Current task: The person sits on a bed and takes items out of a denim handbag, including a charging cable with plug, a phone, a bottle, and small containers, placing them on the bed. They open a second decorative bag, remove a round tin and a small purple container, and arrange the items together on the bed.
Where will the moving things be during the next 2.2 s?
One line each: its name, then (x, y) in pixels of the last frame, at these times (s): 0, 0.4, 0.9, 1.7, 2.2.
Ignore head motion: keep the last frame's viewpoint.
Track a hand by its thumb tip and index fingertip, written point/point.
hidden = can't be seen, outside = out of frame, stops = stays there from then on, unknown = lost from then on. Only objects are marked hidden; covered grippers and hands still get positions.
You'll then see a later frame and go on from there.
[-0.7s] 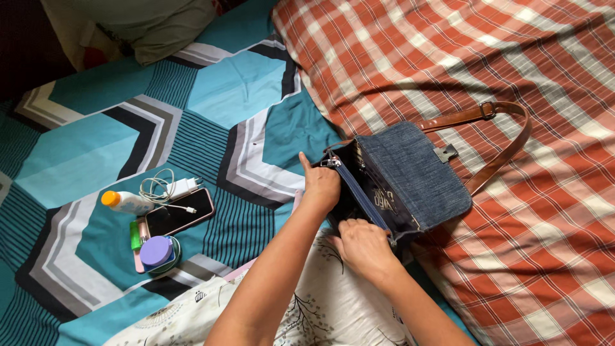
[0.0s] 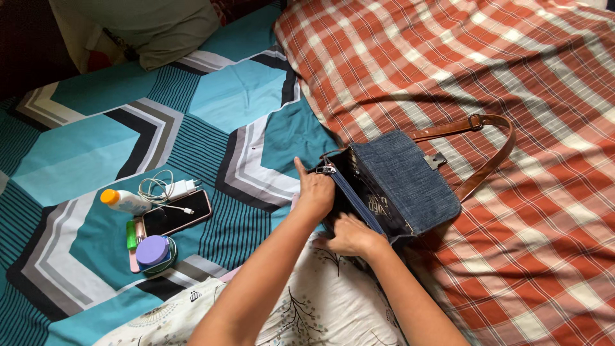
denim handbag: (389, 190) (391, 187) (388, 181) (381, 180) (379, 181)
small bottle with blue cap: hidden (318, 175) (219, 180) (192, 211) (221, 210)
left hand: (323, 188)/(325, 180) (315, 185)/(315, 172) (208, 181)/(203, 173) (191, 216)/(187, 207) (218, 214)/(215, 203)
right hand: (315, 244)/(335, 214) (315, 235)/(332, 213) (323, 226)/(335, 206) stops

